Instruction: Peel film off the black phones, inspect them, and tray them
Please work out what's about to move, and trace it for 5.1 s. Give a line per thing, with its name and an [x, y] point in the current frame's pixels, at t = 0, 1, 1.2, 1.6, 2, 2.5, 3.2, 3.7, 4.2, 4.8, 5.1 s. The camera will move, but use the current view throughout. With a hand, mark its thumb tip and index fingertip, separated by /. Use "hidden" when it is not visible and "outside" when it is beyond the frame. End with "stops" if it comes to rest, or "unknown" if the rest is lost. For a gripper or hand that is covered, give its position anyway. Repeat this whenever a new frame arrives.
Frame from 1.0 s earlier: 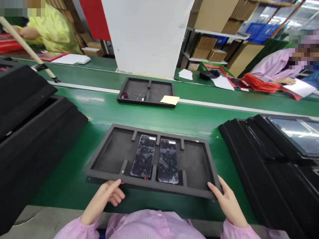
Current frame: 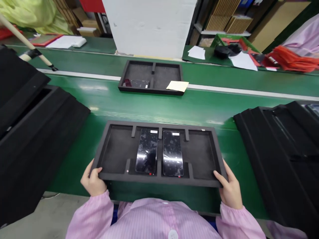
black phone with film: [148, 151] [152, 154] [137, 152] [148, 147] hidden hidden hidden hidden hidden hidden hidden
black phone with film: [172, 153] [172, 155] [181, 150] [176, 165] [158, 151] [157, 156] [152, 151] [153, 151] [157, 152] [158, 156] [160, 157]
left hand: [99, 165]/[96, 158] [150, 172]/[145, 157] [128, 157]/[125, 149] [154, 135]/[154, 125] unknown
right hand: [213, 168]/[219, 156] [176, 169]/[180, 156] [190, 163]/[191, 149] [168, 158]/[161, 145] [151, 139]/[150, 128] [158, 126]/[156, 126] [159, 115]/[161, 119] [158, 115]/[160, 119] [159, 124]/[156, 126] [159, 128]/[154, 126] [160, 127]/[156, 125]

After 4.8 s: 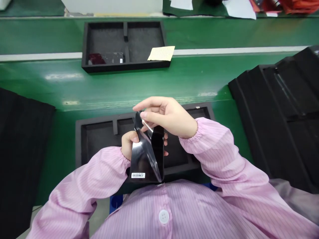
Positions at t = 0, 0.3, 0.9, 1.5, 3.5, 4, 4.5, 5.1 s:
black phone with film: hidden hidden hidden hidden [136, 150] [140, 140] [128, 136] [140, 156]
black phone with film: [148, 149] [150, 149] [146, 153] [141, 154] [144, 152] [154, 143] [169, 124] [161, 102]
left hand: [138, 140]/[162, 129] [138, 140]/[163, 130] [133, 157]/[169, 130] [132, 159]/[164, 142] unknown
right hand: [141, 115]/[133, 113] [143, 113]/[136, 111] [161, 101]/[153, 90] [151, 123]/[145, 126] [133, 151]/[124, 116] [147, 116]/[146, 96] [157, 108]/[163, 97] [140, 118]/[138, 117]

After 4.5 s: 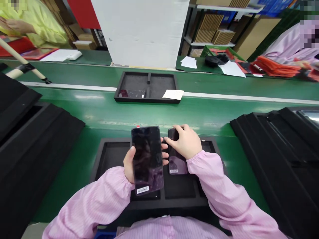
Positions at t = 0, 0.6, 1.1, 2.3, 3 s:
black phone with film: [148, 160] [158, 178] [153, 173] [153, 170] [153, 169]
black phone with film: [177, 153] [174, 135] stops
left hand: [135, 145]/[160, 140] [144, 154]/[179, 169] [141, 142]/[175, 158] [141, 142]/[171, 150] [140, 142]/[172, 152]
right hand: [167, 137]/[173, 129] [160, 147]/[160, 147] [164, 138]/[167, 139] [160, 134]/[161, 134] [159, 134]/[162, 135]

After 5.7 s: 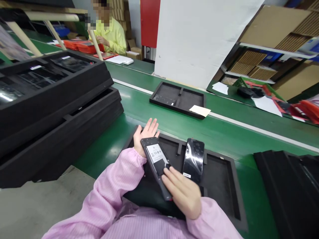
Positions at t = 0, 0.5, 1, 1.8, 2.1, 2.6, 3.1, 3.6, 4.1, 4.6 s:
black phone with film: [158, 166] [172, 159] [195, 164] [189, 154] [188, 157] [189, 158] [190, 160] [194, 166] [199, 163] [206, 175]
left hand: [142, 124]/[153, 118] [143, 123]/[154, 117] [145, 121]/[155, 115] [179, 161]/[178, 132] [184, 172]/[178, 131] [183, 170]/[181, 134] [183, 178]/[183, 135] [173, 152]/[183, 147] [174, 164]/[185, 143] [170, 171]/[187, 153]
right hand: [180, 187]/[168, 175] [183, 182]/[175, 173] [188, 189]/[192, 184] [209, 157]/[206, 147] [204, 159]/[212, 149] [211, 166]/[213, 173] [212, 164]/[214, 171] [219, 171]/[221, 179] unknown

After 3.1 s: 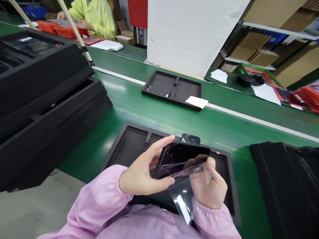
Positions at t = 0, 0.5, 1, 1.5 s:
black phone with film: [182, 161] [187, 169] [190, 172] [200, 181]
left hand: [172, 185]/[172, 136] [161, 156]/[173, 149] [161, 171]/[174, 146] [157, 178]/[177, 158]
right hand: [207, 164]/[209, 171] [215, 171]/[217, 180] unknown

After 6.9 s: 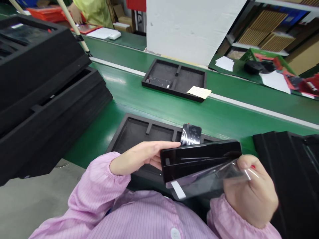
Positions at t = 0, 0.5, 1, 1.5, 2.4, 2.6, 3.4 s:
black phone with film: [200, 163] [179, 123] [174, 138] [181, 148] [177, 152] [179, 154] [177, 149]
left hand: [163, 144]/[179, 143] [180, 132]/[179, 123] [179, 134]/[177, 130] [178, 132]/[191, 147] [175, 154]/[188, 151] [174, 153]/[188, 152] [171, 153]/[189, 151]
right hand: [236, 162]/[238, 169] [199, 115]/[199, 108] [193, 125]/[193, 117] [190, 125]/[185, 121] [190, 128]/[186, 123] [186, 129]/[183, 126] [200, 124]/[198, 115]

